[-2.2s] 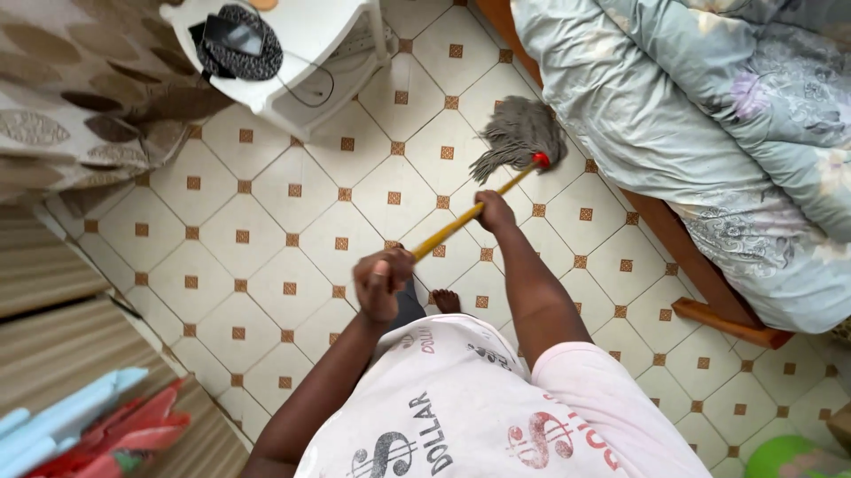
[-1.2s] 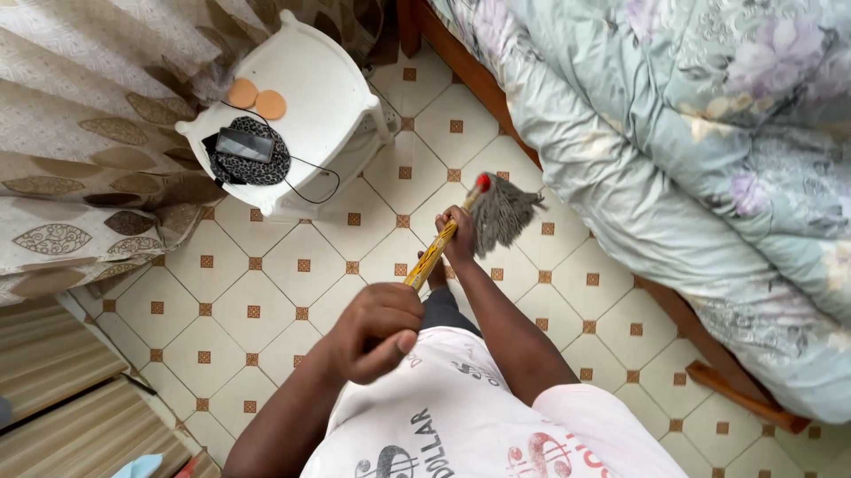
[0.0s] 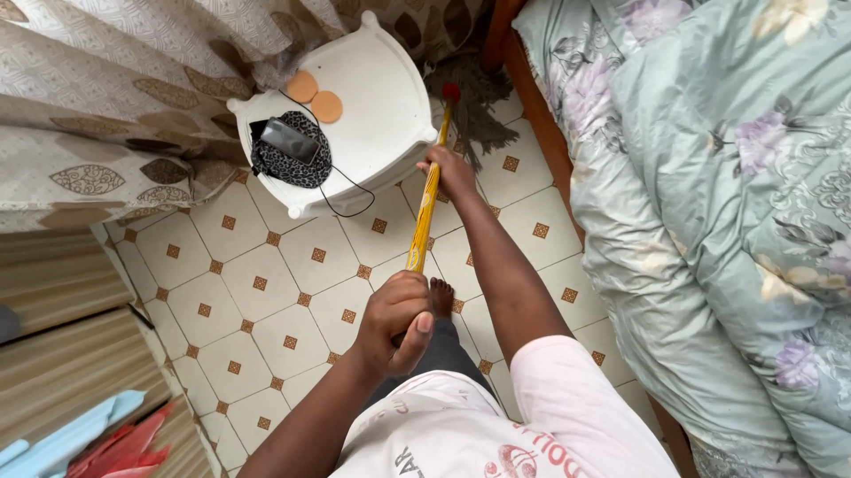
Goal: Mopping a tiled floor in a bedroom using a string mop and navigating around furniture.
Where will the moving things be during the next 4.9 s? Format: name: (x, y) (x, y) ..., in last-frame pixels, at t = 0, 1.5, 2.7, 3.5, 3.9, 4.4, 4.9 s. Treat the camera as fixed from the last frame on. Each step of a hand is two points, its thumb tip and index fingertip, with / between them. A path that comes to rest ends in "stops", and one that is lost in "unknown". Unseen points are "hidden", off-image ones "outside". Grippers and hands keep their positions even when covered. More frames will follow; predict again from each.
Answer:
string mop with yellow handle: (433, 175) (445, 282) (257, 451) (356, 347) (440, 215) (447, 210) (391, 272)
left hand: (426, 313)/(420, 340) (306, 365)/(348, 392) outside outside (373, 326)/(385, 325) (352, 294)/(360, 301) (271, 390)/(285, 406)
right hand: (416, 164)/(426, 165) (449, 252)/(454, 253) (285, 400)/(288, 396) (374, 322)/(379, 320) (464, 207)/(458, 199) (464, 200)/(467, 200) (410, 251)/(415, 257)

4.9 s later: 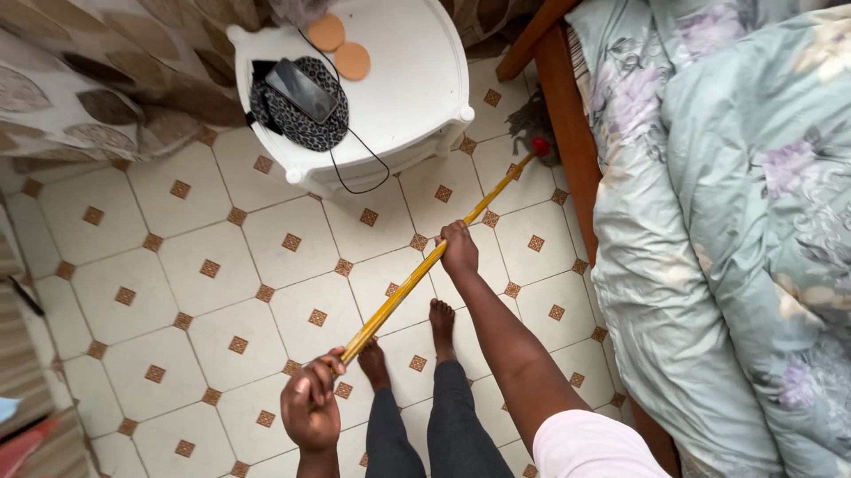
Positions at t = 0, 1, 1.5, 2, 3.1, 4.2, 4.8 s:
string mop with yellow handle: (440, 250) outside outside outside outside outside outside
left hand: (304, 381)/(321, 405) outside outside outside outside outside outside
right hand: (439, 237)/(442, 244) (496, 411)/(494, 392) (496, 426)/(494, 404) outside outside outside outside

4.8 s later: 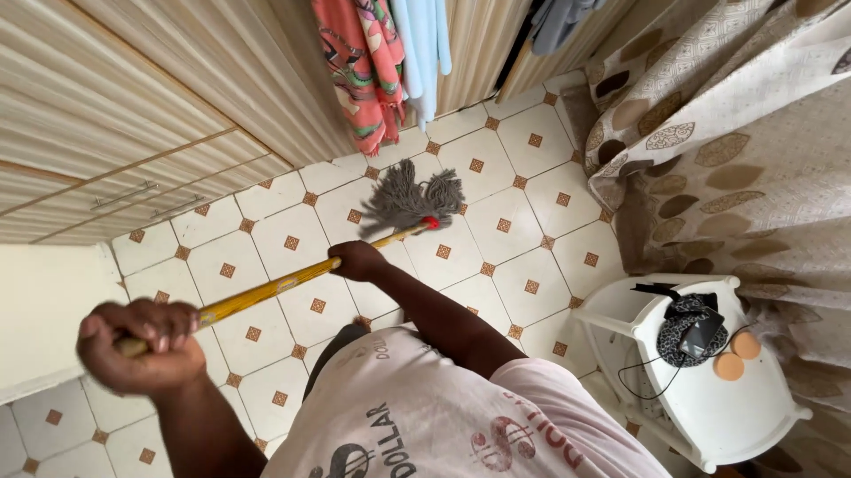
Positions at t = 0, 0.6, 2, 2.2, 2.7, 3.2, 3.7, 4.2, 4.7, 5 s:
string mop with yellow handle: (332, 263) (425, 258) (232, 312) (278, 331) (353, 364) (221, 382) (93, 363) (108, 425) (239, 449) (265, 470)
left hand: (90, 325)/(145, 340) (331, 288)/(328, 311) (1, 391)/(53, 409) (74, 394)/(119, 410) (207, 431)/(219, 455) outside outside outside outside outside
right hand: (329, 270)/(336, 267) (430, 252)/(432, 248) (271, 294)/(272, 287) (304, 311)/(308, 303) (380, 334)/(379, 330) (272, 340)/(277, 341) (162, 326)/(169, 322) (183, 377)/(182, 368) (285, 396)/(287, 389) (308, 418)/(308, 413)

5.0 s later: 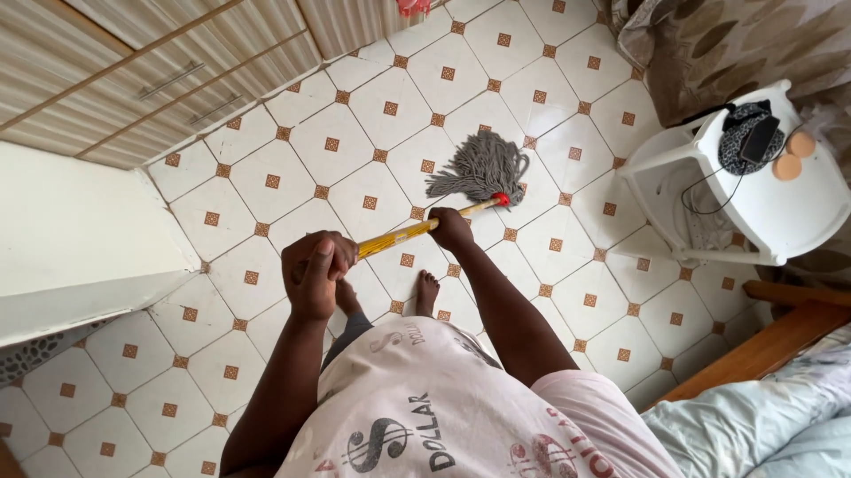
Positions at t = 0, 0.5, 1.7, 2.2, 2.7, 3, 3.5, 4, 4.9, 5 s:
string mop with yellow handle: (431, 224) (304, 248) (217, 297) (364, 288) (351, 317) (249, 338) (119, 366) (174, 399) (372, 414) (369, 411)
left hand: (328, 238)/(341, 275) (148, 365)/(157, 390) outside/(23, 414) (235, 380)/(261, 400) (211, 407)/(226, 426) outside outside outside (226, 465)/outside (226, 448)/(224, 477)
right hand: (429, 229)/(428, 225) (322, 239)/(327, 245) (250, 284)/(256, 279) (378, 268)/(379, 263) (374, 287)/(380, 290) (290, 303)/(296, 305) (188, 326)/(185, 324) (214, 362)/(222, 360) (375, 376)/(383, 370) (373, 372)/(383, 366)

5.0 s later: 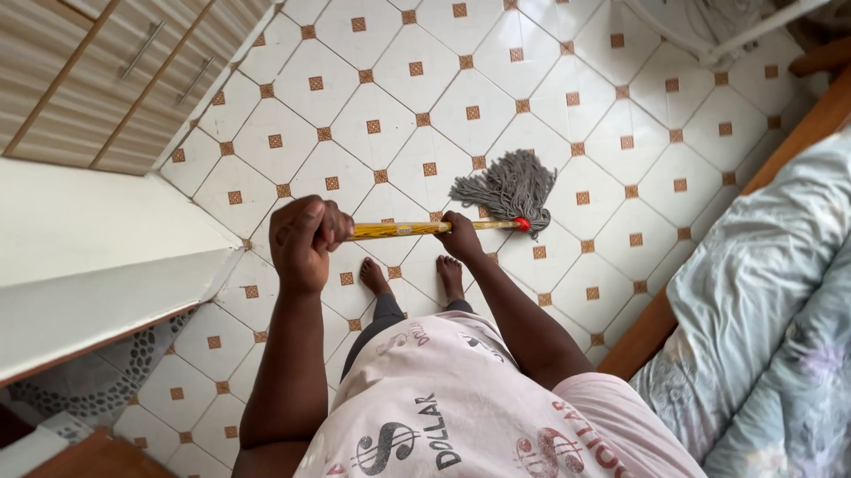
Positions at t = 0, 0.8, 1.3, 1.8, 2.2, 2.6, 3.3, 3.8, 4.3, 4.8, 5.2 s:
string mop with yellow handle: (443, 227) (349, 179) (288, 187) (307, 237) (385, 256) (413, 269) (310, 305) (285, 274) (256, 169) (196, 183) (257, 134)
left hand: (316, 205)/(325, 244) (240, 273)/(227, 288) (222, 305)/(209, 323) (141, 334)/(187, 358) (249, 337)/(287, 357) (293, 337)/(318, 365) (110, 298)/(127, 324) (44, 234)/(61, 268) (30, 243)/(70, 280) outside (28, 161)/(48, 169)
right hand: (434, 232)/(442, 225) (370, 182)/(374, 180) (309, 192)/(308, 188) (321, 238)/(321, 231) (387, 249)/(385, 239) (415, 256)/(414, 249) (337, 300)/(345, 295) (333, 268)/(340, 267) (299, 172)/(308, 174) (226, 207)/(229, 201) (283, 156)/(282, 150)

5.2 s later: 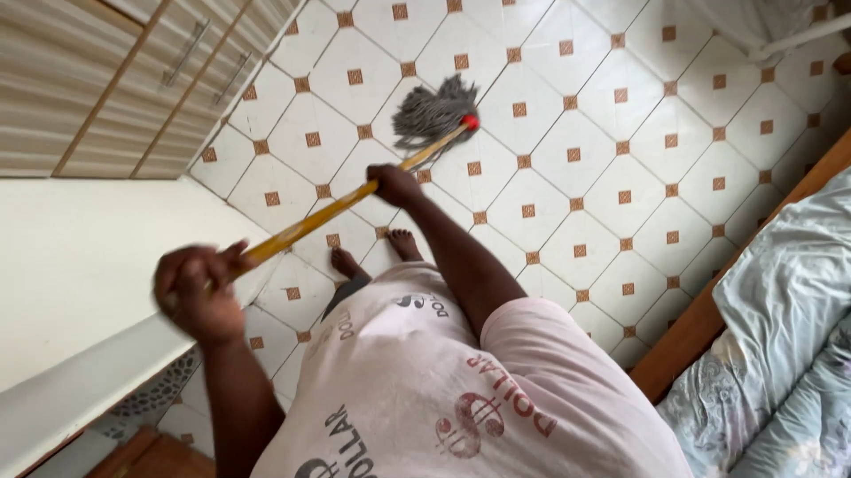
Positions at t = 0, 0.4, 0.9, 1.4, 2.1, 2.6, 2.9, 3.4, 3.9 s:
string mop with yellow handle: (371, 186) (445, 185) (405, 229) (287, 221) (175, 295) (197, 300) (243, 270) (332, 239) (287, 355)
left hand: (198, 263)/(214, 267) (331, 218)/(350, 215) (265, 263)/(278, 267) (152, 365)/(170, 374) (154, 429)/(167, 403) (15, 471)/(37, 446) (39, 440)/(64, 418) (212, 361)/(225, 359) outside
right hand: (370, 191)/(368, 185) (442, 185)/(442, 180) (405, 227)/(405, 221) (311, 214)/(312, 212) (204, 285)/(211, 282) (241, 291)/(229, 279) (274, 259)/(268, 250) (353, 226)/(355, 221) (323, 313)/(320, 311)

